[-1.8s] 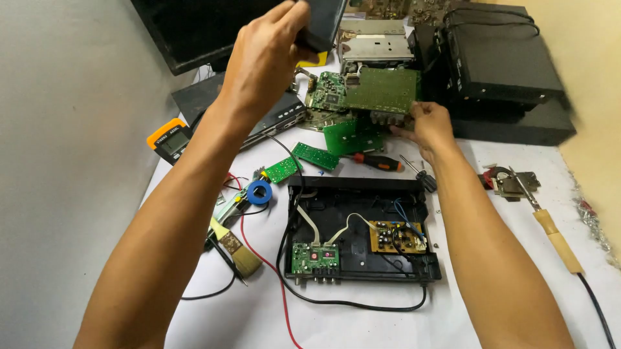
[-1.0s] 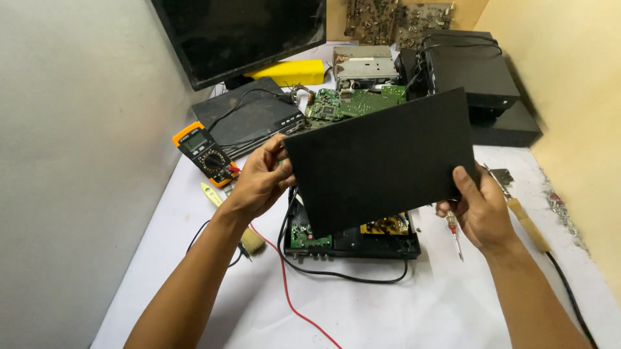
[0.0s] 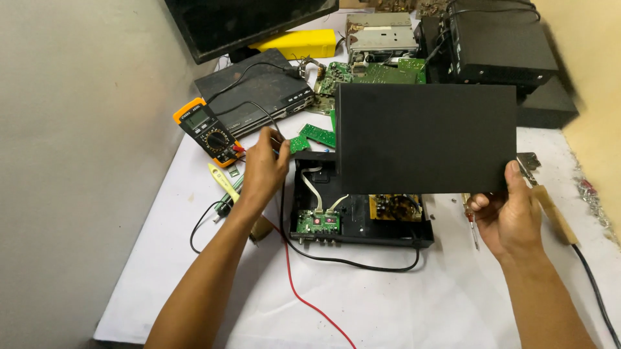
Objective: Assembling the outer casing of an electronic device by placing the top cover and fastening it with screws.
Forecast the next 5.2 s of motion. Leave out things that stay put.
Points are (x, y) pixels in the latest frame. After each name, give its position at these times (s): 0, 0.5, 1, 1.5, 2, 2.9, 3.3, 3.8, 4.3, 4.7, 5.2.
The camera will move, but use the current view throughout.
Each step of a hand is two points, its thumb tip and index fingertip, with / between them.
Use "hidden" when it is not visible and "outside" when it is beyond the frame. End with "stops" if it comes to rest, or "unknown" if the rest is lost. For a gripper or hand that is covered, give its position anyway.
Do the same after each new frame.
black top cover: (427, 139) (408, 151) (392, 159) (390, 157) (390, 252) (357, 151) (393, 159) (395, 167) (369, 167) (367, 194) (363, 201)
left hand: (289, 142)/(285, 141) (272, 166)/(274, 162) (316, 160)/(311, 133) (314, 167)/(303, 136) (351, 208)/(361, 196) (332, 168)/(324, 155) (357, 199)/(365, 198) (320, 179)/(315, 141) (296, 184)/(290, 142) (297, 214)/(291, 174) (300, 223)/(292, 178)
right hand: (512, 160)/(493, 167) (489, 164)/(467, 169) (474, 172)/(458, 177) (466, 180)/(456, 161) (446, 185)/(425, 164) (393, 219)/(422, 163) (475, 206)/(466, 152) (482, 210)/(469, 161) (441, 218)/(442, 166) (448, 247)/(445, 190) (439, 257)/(434, 197)

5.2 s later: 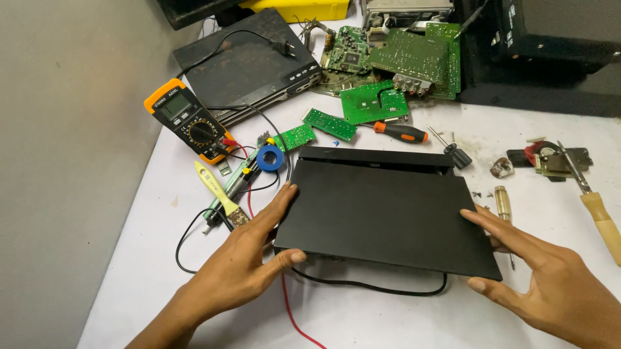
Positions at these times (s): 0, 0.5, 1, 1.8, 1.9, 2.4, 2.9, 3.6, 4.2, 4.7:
black top cover: (381, 215) (382, 209) (380, 204) (380, 206) (379, 205) (379, 205) (378, 198) (378, 196) (390, 163) (383, 146)
black device chassis with circuit boards: (374, 208) (374, 208) (374, 208) (374, 208) (374, 208) (374, 208) (379, 201) (380, 199) (393, 169) (387, 152)
black power cord: (354, 284) (354, 284) (354, 284) (354, 284) (354, 284) (354, 284) (354, 284) (354, 284) (363, 280) (341, 281)
left hand: (305, 251)/(293, 187) (306, 249)/(297, 184) (310, 248)/(300, 182) (312, 258)/(312, 195) (308, 253)/(311, 196) (311, 254)/(299, 185) (308, 242)/(304, 193) (291, 228)/(301, 188) (347, 261)/(343, 245) (374, 146)/(344, 139)
right hand: (469, 282)/(466, 207) (462, 270)/(459, 202) (456, 262)/(454, 197) (451, 275)/(447, 201) (455, 262)/(448, 201) (453, 260)/(450, 200) (463, 230)/(462, 195) (459, 227)/(439, 205) (477, 208)/(454, 211) (445, 207)/(429, 176)

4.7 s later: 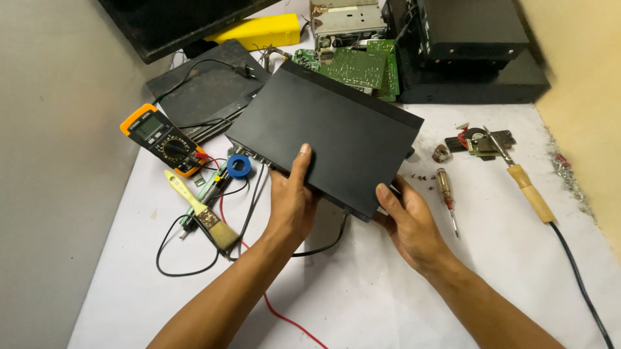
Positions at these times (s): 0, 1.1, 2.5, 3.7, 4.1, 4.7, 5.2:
black top cover: (325, 141) (288, 146) (317, 168) (319, 169) (318, 168) (320, 166) (307, 159)
black device chassis with circuit boards: (325, 143) (292, 149) (319, 169) (320, 169) (320, 169) (322, 167) (309, 160)
left hand: (312, 139)/(296, 140) (258, 145)/(273, 145) (295, 160)/(287, 161) (297, 166)/(287, 164) (297, 164)/(287, 161) (307, 169)/(293, 165) (287, 160)/(277, 158)
right hand: (378, 184)/(371, 164) (426, 194)/(424, 188) (395, 189)/(395, 183) (401, 186)/(403, 182) (400, 186)/(403, 182) (406, 183)/(406, 186) (437, 169)/(432, 176)

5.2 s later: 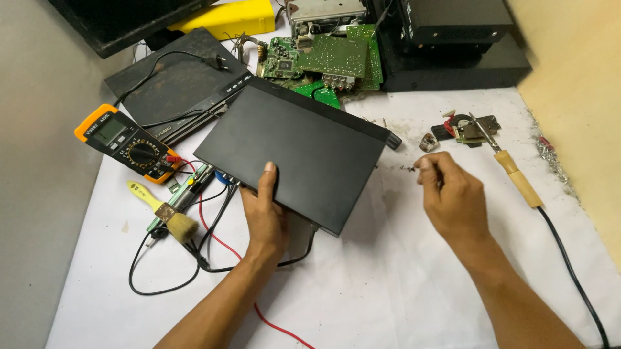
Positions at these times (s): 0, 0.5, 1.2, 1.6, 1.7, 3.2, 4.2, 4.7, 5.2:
black top cover: (290, 158) (264, 144) (256, 142) (257, 140) (258, 141) (270, 147) (266, 147) stops
black device chassis with circuit boards: (292, 159) (266, 145) (258, 143) (259, 141) (260, 142) (272, 148) (268, 148) stops
stubby black screwdriver: (391, 140) (391, 140) (421, 129) (438, 141) (437, 142) (356, 202) (354, 206) (354, 205) (365, 193)
small screw: hidden hidden hidden hidden hidden (328, 202) (328, 195) (330, 193) (345, 181)
left hand: (268, 161)/(258, 158) (243, 149)/(232, 150) (233, 145)/(222, 147) (233, 147)/(224, 150) (233, 147)/(223, 149) (245, 147)/(237, 149) (243, 150)/(237, 156) (244, 152)/(234, 155) (243, 152)/(232, 153)
right hand: (426, 161)/(421, 168) (405, 152)/(407, 136) (429, 133)/(418, 121) (429, 141)/(427, 147) (430, 146)/(427, 147) (326, 206)/(326, 199) (334, 197)/(332, 192) (336, 193)/(335, 193) (355, 176)/(349, 186)

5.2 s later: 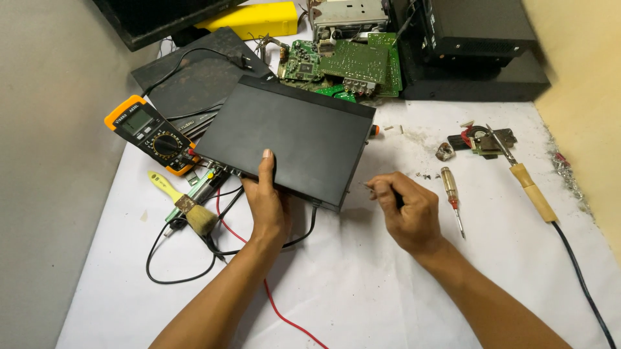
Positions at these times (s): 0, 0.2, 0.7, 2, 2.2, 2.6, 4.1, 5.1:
stubby black screwdriver: (390, 196) (388, 192) (383, 197) (382, 198) (382, 199) (382, 198) (380, 207) (383, 206)
small screw: (365, 183) (353, 180) (344, 187) stops
right hand: (376, 179)/(369, 189) (375, 184)/(372, 183) (369, 192)/(364, 188) (369, 194)/(364, 191) (368, 195)/(363, 191) (368, 193)/(364, 189) (364, 199)/(348, 184) (373, 201)/(353, 190)

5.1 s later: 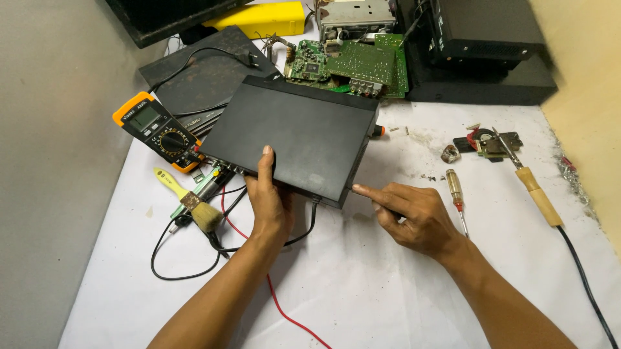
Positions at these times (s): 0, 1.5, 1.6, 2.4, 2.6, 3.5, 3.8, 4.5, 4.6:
black top cover: (289, 142) (290, 140) (289, 140) (287, 140) (282, 138) (280, 135) stops
black device chassis with circuit boards: (291, 142) (292, 141) (291, 141) (289, 140) (284, 139) stops
stubby black screwdriver: (388, 207) (391, 206) (391, 206) (387, 205) (389, 203) (394, 193) (390, 192) (396, 193) (395, 188)
left hand: (266, 145)/(260, 152) (267, 146)/(258, 150) (267, 145)/(257, 150) (269, 144)/(252, 143) (265, 143)/(250, 143) stops
right hand: (379, 201)/(358, 190) (378, 200)/(358, 189) (378, 199)/(357, 188) (372, 204)/(369, 192) (370, 200)/(372, 194) (375, 192)/(374, 188) (373, 188)/(371, 184) (380, 198)/(384, 180) (376, 192)/(381, 180)

